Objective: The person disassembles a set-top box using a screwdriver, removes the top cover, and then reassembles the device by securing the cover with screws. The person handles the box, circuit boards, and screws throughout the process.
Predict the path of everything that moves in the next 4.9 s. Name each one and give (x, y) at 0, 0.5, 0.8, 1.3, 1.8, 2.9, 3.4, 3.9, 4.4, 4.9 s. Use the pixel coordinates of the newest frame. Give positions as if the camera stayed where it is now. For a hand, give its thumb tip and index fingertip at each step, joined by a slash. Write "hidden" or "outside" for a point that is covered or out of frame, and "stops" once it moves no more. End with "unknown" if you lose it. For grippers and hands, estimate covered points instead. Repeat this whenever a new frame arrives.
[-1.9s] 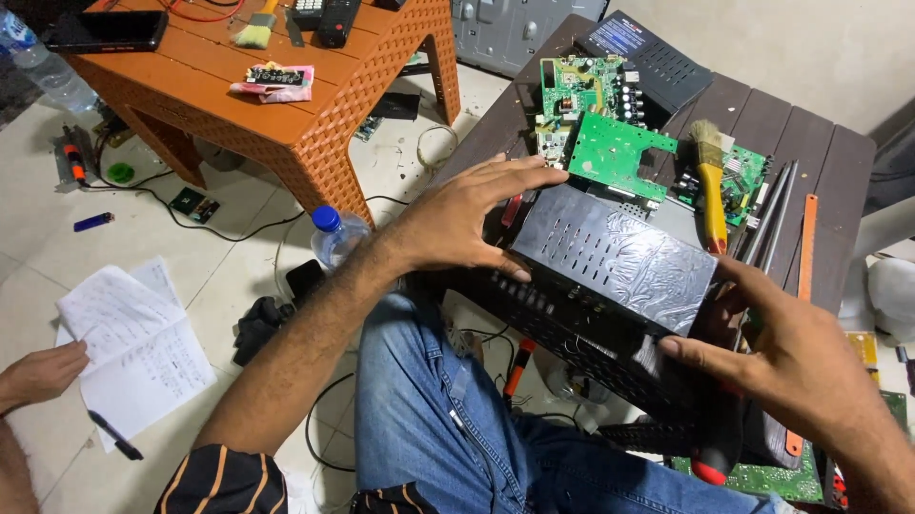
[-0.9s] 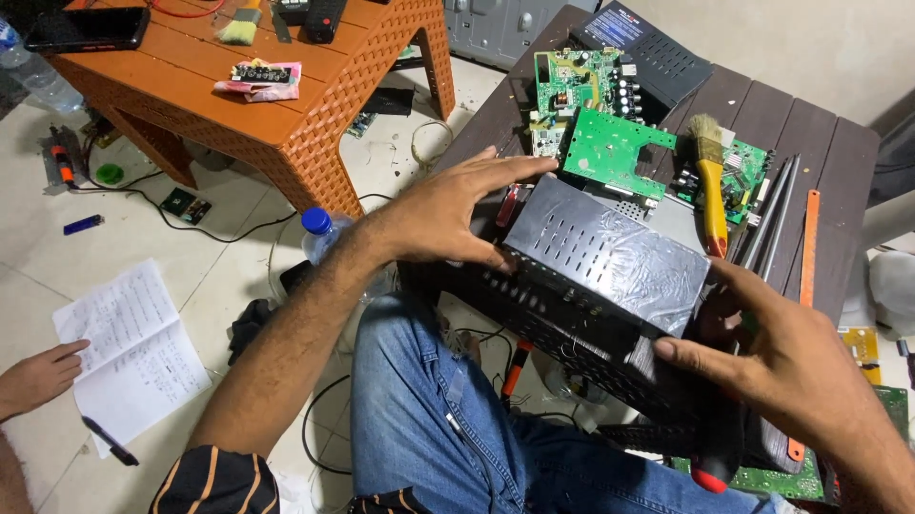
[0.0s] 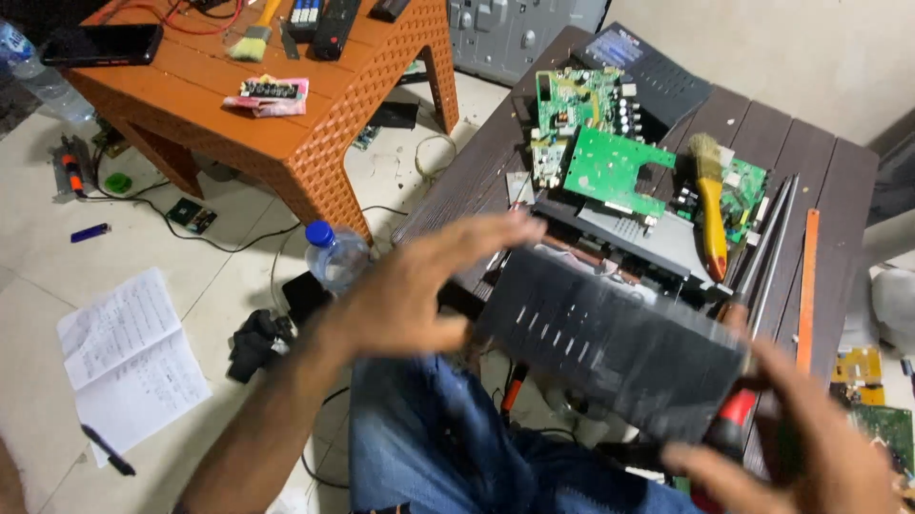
black vented set-top box cover: (612, 343) (578, 391) (595, 278) (605, 269) (594, 276) (618, 285) stops
green-handled screwdriver: hidden hidden (750, 362) (752, 331) (747, 320) hidden (757, 359) (764, 353) hidden hidden
left hand: (464, 303)/(535, 234) (473, 373)/(503, 276) (493, 300)/(527, 181) (507, 288)/(544, 187) (532, 319)/(584, 198) (654, 350)/(682, 260) (661, 350)/(685, 261) (663, 354)/(686, 266) stops
right hand: (665, 462)/(727, 324) (621, 440)/(656, 322) (661, 395)/(708, 280) (667, 352)/(715, 266) (675, 355)/(695, 280) (679, 365)/(674, 309) (702, 360)/(674, 305) (696, 362)/(688, 277) (665, 374)/(677, 284) (683, 359)/(679, 276)

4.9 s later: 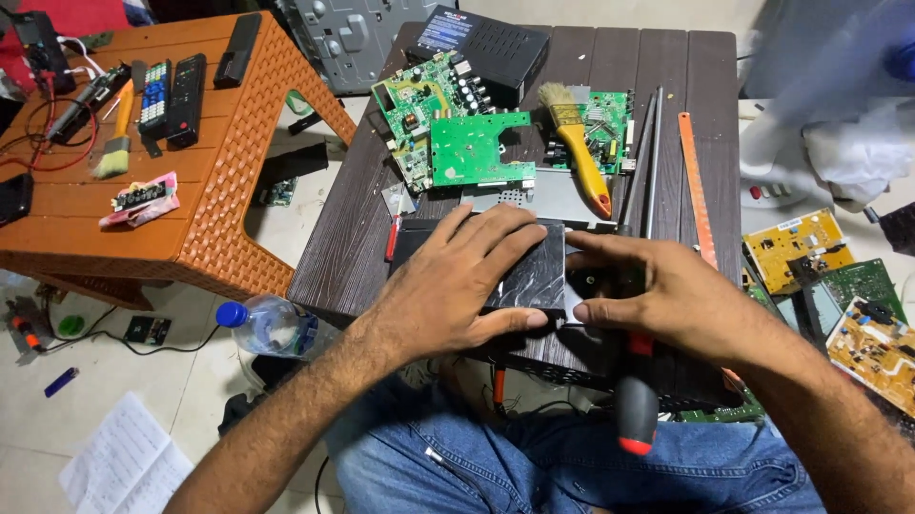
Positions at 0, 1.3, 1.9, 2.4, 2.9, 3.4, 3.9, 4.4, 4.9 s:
black vented set-top box cover: (500, 267) (498, 291) (494, 308) (491, 322) (499, 297) (533, 283) (499, 289) (488, 269) (498, 280)
set-top box chassis with rear ports: hidden (499, 301) (495, 314) (492, 327) (501, 311) (533, 337) (504, 341) (498, 319) (506, 344)
green-handled screwdriver: hidden hidden hidden hidden (598, 305) (659, 332) (644, 335) (642, 326) (659, 337)
left hand: (546, 320)/(543, 232) (531, 350)/(524, 229) (501, 396)/(512, 248) (489, 417)/(515, 280) (520, 380)/(530, 236) (498, 361)/(468, 216) (422, 346)/(401, 206) (390, 331)/(366, 189) (347, 367)/(369, 212)
right hand: (578, 316)/(559, 232) (516, 347)/(535, 266) (572, 240)/(564, 281) (557, 270)/(597, 317) (537, 313)/(535, 273) (618, 291)/(598, 271) (603, 288)/(575, 276) (590, 286)/(560, 231) (612, 297)/(595, 231)

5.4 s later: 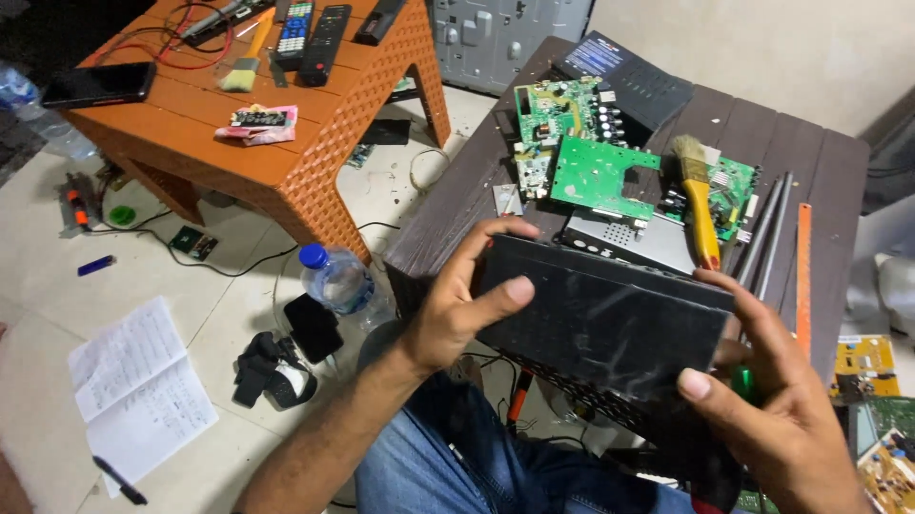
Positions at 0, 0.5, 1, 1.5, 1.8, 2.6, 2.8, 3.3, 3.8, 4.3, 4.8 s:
black vented set-top box cover: (603, 317) (542, 217) (523, 212) (516, 203) (510, 195) (555, 233) (579, 247) (568, 260) (519, 248) stops
set-top box chassis with rear ports: (603, 326) (540, 275) (528, 260) (521, 247) (516, 239) (560, 278) (582, 294) (571, 296) (518, 271) stops
left hand: (524, 288)/(532, 240) (474, 211)/(482, 201) (445, 217)/(462, 209) (432, 211)/(463, 201) (426, 210)/(455, 197) (453, 224)/(502, 223) (446, 221)/(508, 237) (510, 334)/(483, 221) (476, 290)/(460, 241) stops
right hand: (680, 370)/(699, 269) outside (529, 460)/(530, 449) (504, 450)/(494, 428) (504, 450)/(499, 428) (644, 317)/(705, 201) (663, 307)/(652, 233) (662, 334)/(643, 257) (674, 317)/(668, 307) (613, 311)/(629, 305) (646, 278)/(649, 266)

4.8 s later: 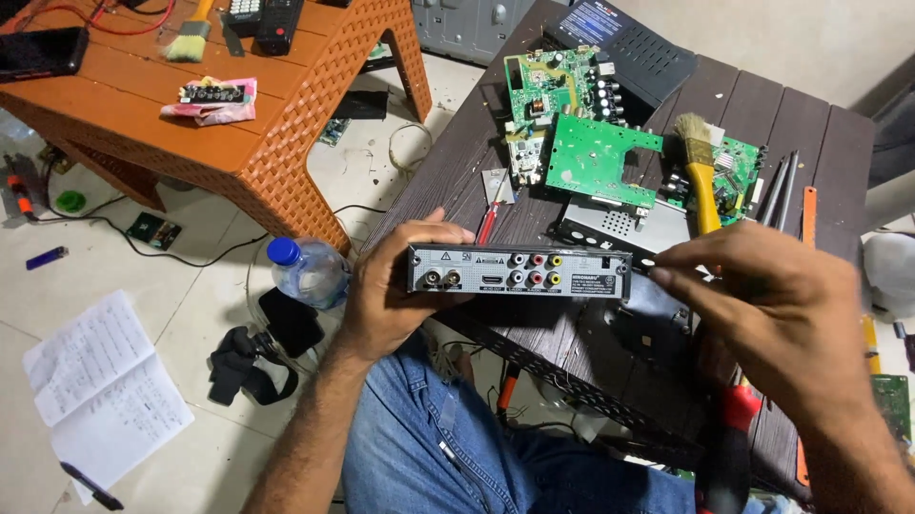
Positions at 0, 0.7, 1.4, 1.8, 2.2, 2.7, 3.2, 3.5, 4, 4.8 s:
green-handled screwdriver: hidden hidden hidden hidden hidden (824, 372) (814, 285) (782, 276) (774, 268) (766, 267)
small metal screw: (650, 267) (630, 265) (622, 267) (621, 268) (620, 263) (630, 267) (633, 264) (630, 263) stops
right hand: (657, 281)/(661, 268) (646, 280)/(644, 272) (638, 280)/(649, 277) (627, 282)/(643, 279) (621, 279)/(646, 288) (838, 360)/(817, 316) (852, 269)/(823, 257) (810, 259)/(795, 251) (794, 249)/(775, 241) (741, 245)/(792, 248)

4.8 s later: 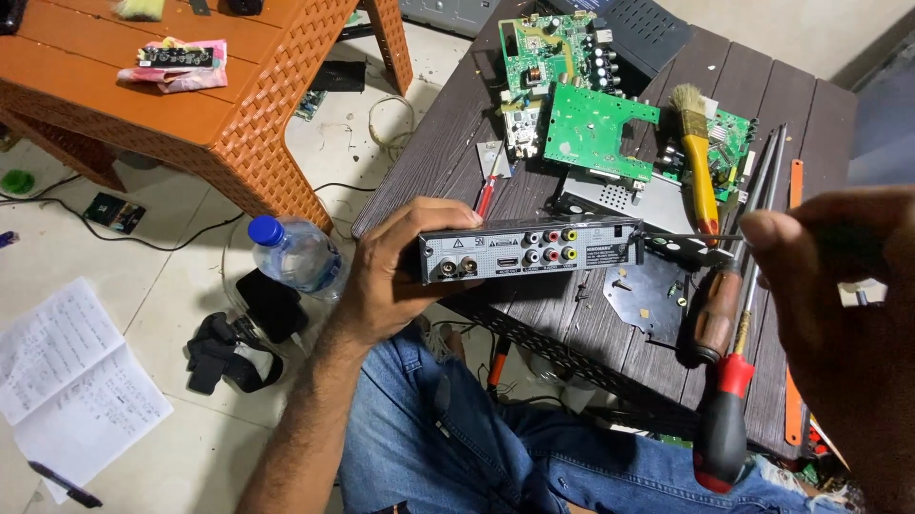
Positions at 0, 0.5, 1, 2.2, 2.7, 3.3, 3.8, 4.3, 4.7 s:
black vented set-top box cover: (529, 224) (531, 225) (532, 233) (556, 175) stops
set-top box chassis with rear ports: (529, 251) (531, 252) (532, 266) (555, 202) stops
green-handled screwdriver: (779, 236) (793, 222) (797, 216) (803, 212) (776, 192) (788, 200) (794, 202) (794, 201) (784, 196)
small metal screw: (638, 236) (638, 237) (639, 250) (661, 204) stops
left hand: (474, 273)/(472, 225) (476, 275)/(472, 224) (473, 273)/(473, 233) (493, 238)/(509, 172) stops
right hand: (756, 214)/(805, 216) (759, 211)/(826, 228) (762, 196)/(805, 237) (771, 228)/(800, 194) (772, 196)/(774, 183) (779, 204)/(799, 172) (776, 210)/(798, 175) (777, 221)/(797, 174) (777, 204)/(784, 171)

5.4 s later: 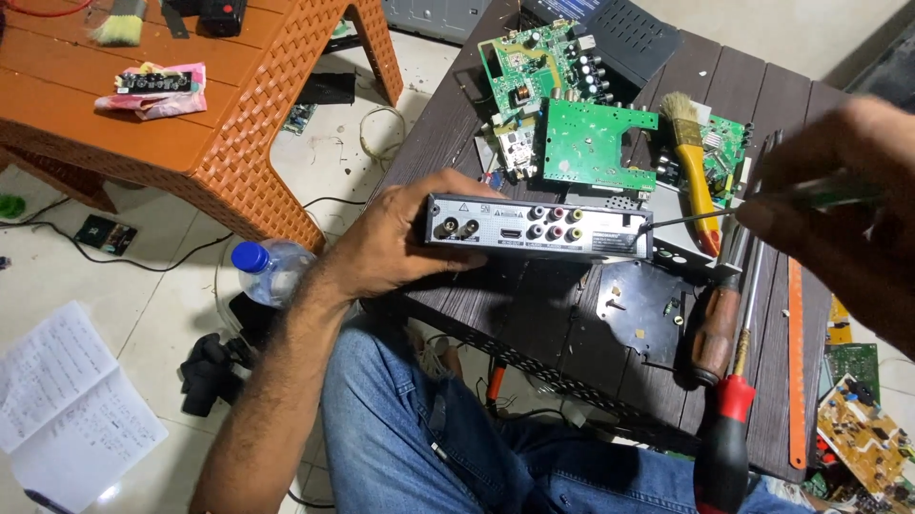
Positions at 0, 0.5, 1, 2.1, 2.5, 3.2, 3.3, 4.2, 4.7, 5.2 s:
green-handled screwdriver: (779, 201) (764, 203) (767, 199) (764, 194) (748, 197) (758, 194) (750, 195) (731, 202) (738, 213) hidden
right hand: (744, 217)/(771, 182) (772, 170)/(798, 189) (735, 195)/(767, 139) (742, 191)/(791, 194) (724, 203)/(777, 196) (725, 191)/(782, 184) (728, 198)/(751, 158) (688, 197)/(760, 192) (716, 201)/(782, 204) (680, 348)/(648, 311)

